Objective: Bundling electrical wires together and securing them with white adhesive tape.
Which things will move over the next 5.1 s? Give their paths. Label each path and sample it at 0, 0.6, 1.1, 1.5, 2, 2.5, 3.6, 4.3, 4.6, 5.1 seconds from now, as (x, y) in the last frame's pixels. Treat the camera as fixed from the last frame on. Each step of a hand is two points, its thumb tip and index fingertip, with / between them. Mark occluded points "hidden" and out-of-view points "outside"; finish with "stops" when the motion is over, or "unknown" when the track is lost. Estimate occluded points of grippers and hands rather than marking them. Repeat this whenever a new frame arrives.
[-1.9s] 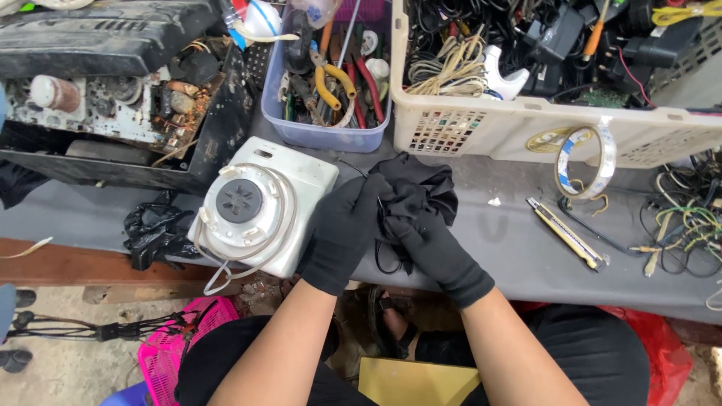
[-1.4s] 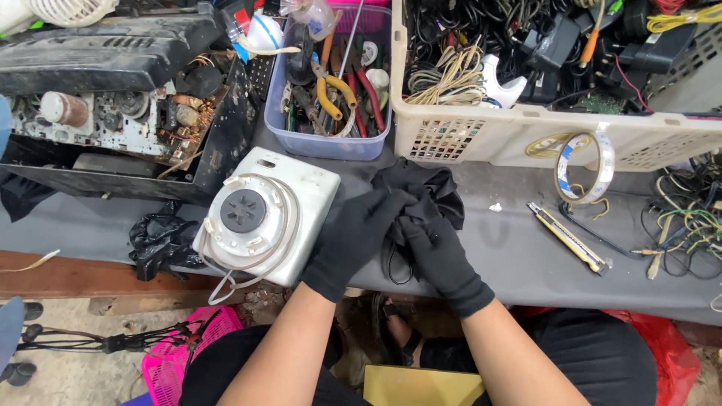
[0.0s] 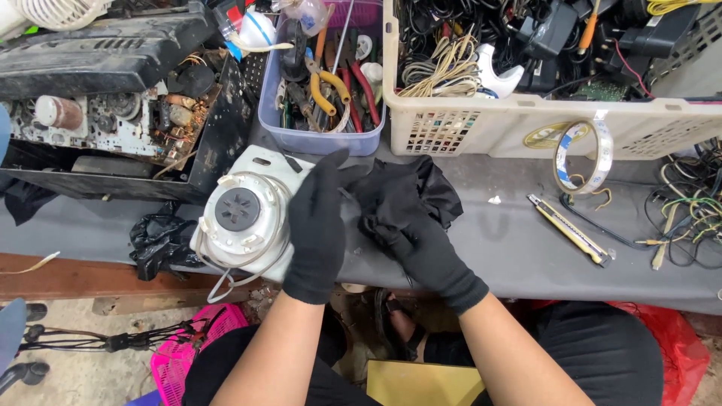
thin black USB cable: (342, 192) (336, 190) (318, 168) (325, 200) (360, 204) (344, 198) (304, 253) (305, 243) (307, 249) (300, 267)
black cloth rag: (408, 196) (405, 197) (405, 195) (411, 189) (407, 193) (412, 192) (406, 203) (405, 220) (413, 217) (425, 208)
left hand: (331, 164)/(347, 152) (322, 170)/(346, 178) (332, 171)/(352, 173) (392, 195)/(395, 187) (360, 177)/(364, 181) (384, 174)/(398, 203) (347, 169)/(366, 155) (388, 207)/(367, 211) (391, 203)/(381, 208) (393, 203)/(380, 191)
right hand: (370, 208)/(383, 235) (375, 223)/(382, 223) (376, 227)/(382, 210) (390, 216)/(400, 201) (384, 213)/(395, 204) (385, 215)/(392, 203) (371, 227)/(381, 241) (415, 192)/(408, 200) (435, 188)/(432, 196) (439, 190)/(444, 172)

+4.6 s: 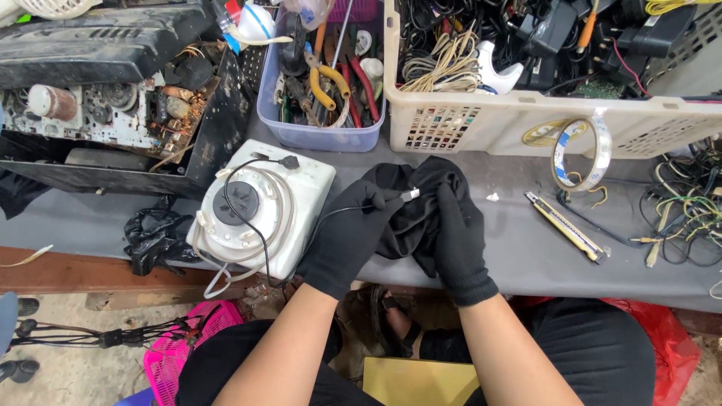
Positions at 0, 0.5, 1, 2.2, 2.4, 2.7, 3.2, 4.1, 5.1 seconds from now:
thin black USB cable: (307, 242) (298, 262) (295, 282) (296, 274) (299, 277) (295, 274) (293, 276) (293, 271) (292, 279)
black cloth rag: (413, 212) (424, 203) (415, 198) stops
left hand: (392, 198)/(381, 202) (392, 199)/(379, 187) (387, 205)/(377, 186) (392, 192)/(369, 177) stops
right hand: (435, 183)/(432, 191) (439, 185)/(445, 167) (392, 214)/(404, 207) (400, 225)/(415, 202) (398, 219)/(411, 199) (396, 218)/(406, 200) (403, 213)/(417, 205) (409, 224)/(412, 210) (410, 216)/(418, 210)

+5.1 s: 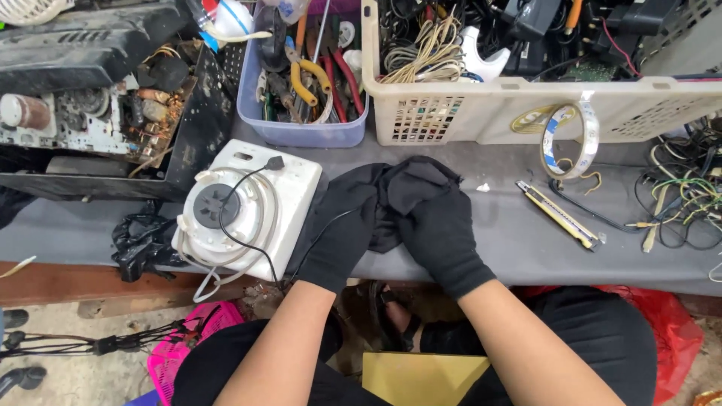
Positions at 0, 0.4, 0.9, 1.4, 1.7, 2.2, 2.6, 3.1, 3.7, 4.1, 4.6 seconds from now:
thin black USB cable: (284, 277) (285, 277) (287, 271) (289, 273) (289, 269) (291, 271) (292, 265) (289, 269) (289, 270) (289, 269) (279, 249)
left hand: (380, 190)/(363, 174) (392, 192)/(372, 178) (387, 186)/(372, 182) (383, 188)/(370, 183) (383, 185)/(370, 179) (383, 186)/(369, 180) (388, 190)/(375, 183) (391, 193)/(378, 185) (392, 193)/(379, 185) (391, 194)/(377, 185) (376, 187)/(370, 186)
right hand: (399, 210)/(407, 203) (423, 184)/(434, 172) (422, 185)/(433, 178) (394, 213)/(403, 198) (394, 211)/(403, 192) (385, 210)/(395, 189) (386, 208)/(397, 205) (405, 213)/(409, 217) (402, 214)/(400, 210) (411, 217)/(415, 218) (411, 207)/(411, 206)

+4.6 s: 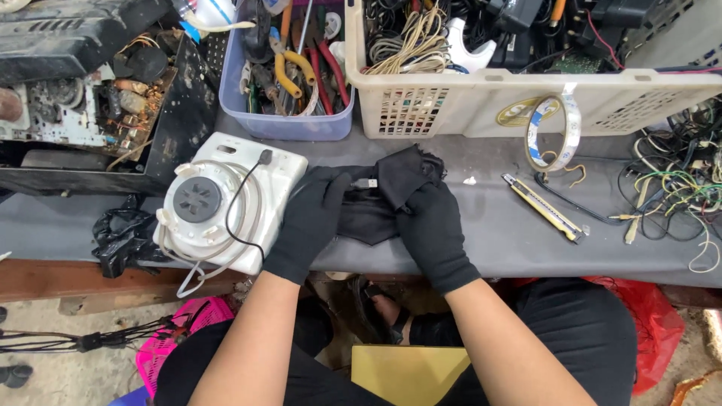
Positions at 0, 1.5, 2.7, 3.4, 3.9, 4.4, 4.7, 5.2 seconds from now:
thin black USB cable: (259, 248) (270, 267) (266, 268) (262, 254) (262, 255) (302, 228) (333, 159) (335, 175)
black cloth rag: (386, 196) (387, 200) (377, 203) (386, 207) (374, 206) stops
left hand: (357, 185)/(352, 184) (381, 197)/(379, 190) (375, 192)/(374, 190) (342, 171)/(359, 172) (349, 183)/(366, 172) (374, 197)/(371, 177) (341, 181)/(328, 146) (363, 177)/(363, 167)
right hand: (393, 204)/(392, 204) (395, 201)/(389, 205) (380, 202)/(383, 199) (407, 188)/(425, 181) (435, 200)/(446, 168) (376, 166)/(376, 159) (385, 165)/(379, 173) (352, 189)/(352, 193)

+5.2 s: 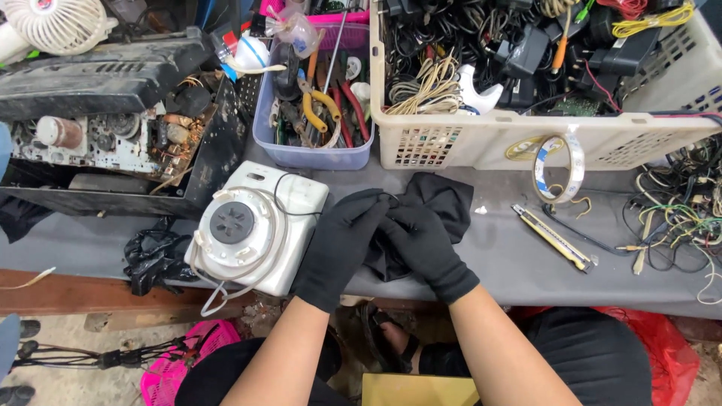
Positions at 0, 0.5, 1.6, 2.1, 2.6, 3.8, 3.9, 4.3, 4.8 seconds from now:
thin black USB cable: (361, 201) (405, 210) (412, 186) (383, 197) (434, 187) (395, 220) (387, 217) (385, 215) (396, 216)
left hand: (389, 203)/(388, 194) (392, 227)/(386, 210) (377, 209)/(380, 184) (381, 200)/(377, 187) (404, 225)/(402, 201) (402, 222)/(406, 183) (399, 226)/(405, 193) (391, 225)/(390, 204) (400, 230)/(392, 208)
right hand: (377, 214)/(376, 218) (406, 198)/(397, 207) (422, 181)/(411, 187) (384, 207)/(383, 217) (417, 195)/(411, 191) (390, 215)/(380, 210) (391, 215)/(381, 213) (388, 213)/(383, 204) (396, 201)/(401, 208)

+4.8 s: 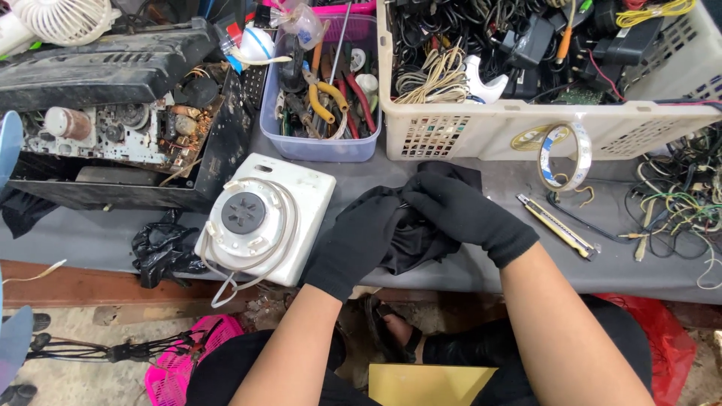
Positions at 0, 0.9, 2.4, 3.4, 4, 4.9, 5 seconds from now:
thin black USB cable: (403, 208) (405, 198) (401, 198) (388, 182) (388, 183) (395, 186) (395, 186)
roll of white adhesive tape: (564, 156) (567, 160) (517, 176) (387, 209) (390, 210) stops
left hand: (406, 221)/(397, 200) (388, 215)/(385, 194) (391, 213)/(384, 195) (382, 200)/(369, 185) (390, 199)/(375, 183) (394, 204)/(381, 185) (394, 204)/(383, 185)
right hand: (404, 191)/(408, 198) (606, 111)/(597, 121) (547, 129)/(533, 133) (389, 198)/(385, 193) (388, 205)/(386, 198) (400, 201)/(405, 211) (402, 199)/(405, 210)

